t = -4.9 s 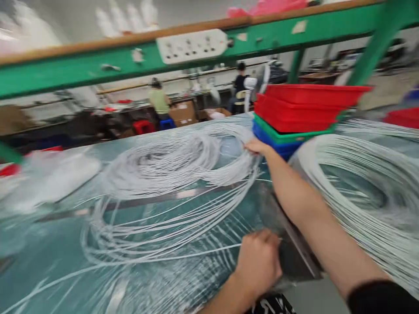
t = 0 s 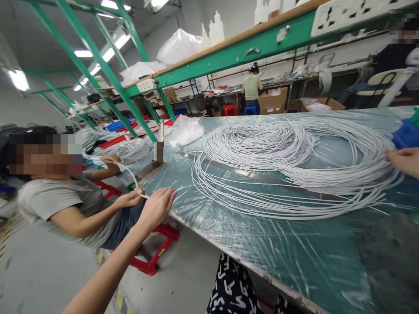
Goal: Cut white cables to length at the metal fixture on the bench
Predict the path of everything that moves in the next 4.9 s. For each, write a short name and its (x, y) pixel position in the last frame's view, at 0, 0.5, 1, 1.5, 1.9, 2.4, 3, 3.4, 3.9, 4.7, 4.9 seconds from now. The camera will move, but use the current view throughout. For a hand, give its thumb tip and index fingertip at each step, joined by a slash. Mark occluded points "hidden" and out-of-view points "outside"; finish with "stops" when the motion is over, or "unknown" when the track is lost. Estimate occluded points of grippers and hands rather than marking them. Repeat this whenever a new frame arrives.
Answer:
white cable: (144, 196) (203, 182) (223, 196) (226, 195) (231, 198) (233, 195) (227, 193) stops
left hand: (176, 193)/(174, 194) (271, 221)/(282, 221) (382, 268)/(375, 273) (387, 270)/(383, 277) (383, 267)/(387, 277) (383, 269)/(388, 278) (378, 271)/(386, 282) (378, 272)/(386, 283) (377, 272)/(385, 283) (385, 275)/(384, 284) (383, 274)/(385, 285)
right hand: (383, 153)/(388, 158) (384, 147)/(386, 150) (385, 145)/(387, 151) (379, 144)/(383, 149) (371, 150)/(372, 150) (364, 153)/(364, 152) (360, 158)/(361, 154) (360, 159)/(361, 158) (359, 159)/(360, 160) stops

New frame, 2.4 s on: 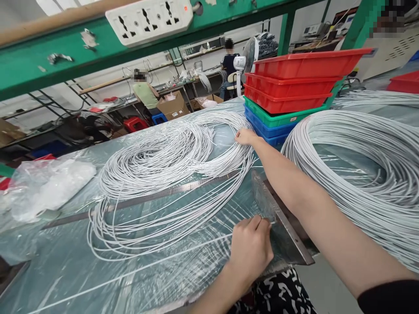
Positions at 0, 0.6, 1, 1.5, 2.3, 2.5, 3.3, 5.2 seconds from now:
white cable: (128, 273) (121, 275) (122, 272) (121, 275) (124, 274) (123, 275) (125, 275) (206, 195)
left hand: (265, 226)/(270, 231) (265, 229)/(271, 233) (266, 230)/(271, 234) (266, 230)/(271, 234) (268, 229)/(271, 236) (267, 230)/(271, 236) (267, 230)/(271, 236) (92, 312)/(101, 310)
right hand: (236, 140)/(236, 139) (235, 145)/(236, 141) (235, 145)/(237, 144) stops

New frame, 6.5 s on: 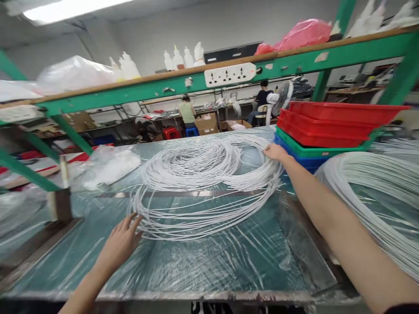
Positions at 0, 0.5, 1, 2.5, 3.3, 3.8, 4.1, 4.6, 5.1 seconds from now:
white cable: hidden (11, 291) (32, 288) (182, 239) stops
left hand: (142, 227)/(145, 217) (118, 254)/(119, 242) (111, 263)/(105, 269) (299, 247)/(299, 257) stops
right hand: (266, 152)/(267, 155) (270, 160)/(272, 160) (272, 161)/(273, 163) (265, 156)/(266, 156) (262, 158)/(265, 158) stops

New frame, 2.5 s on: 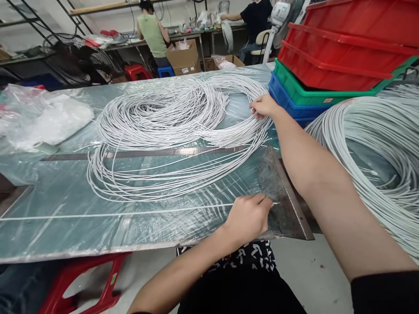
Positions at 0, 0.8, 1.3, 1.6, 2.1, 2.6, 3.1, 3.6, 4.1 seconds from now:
white cable: (134, 214) (130, 216) (131, 216) (131, 216) (130, 215) (129, 214) (129, 214) (127, 216) (130, 227)

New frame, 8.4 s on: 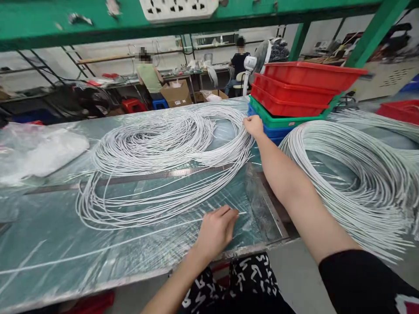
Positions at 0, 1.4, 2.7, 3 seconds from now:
white cable: (108, 247) (181, 220) (186, 218) (180, 223)
left hand: (236, 216)/(238, 219) (250, 206)/(253, 215) stops

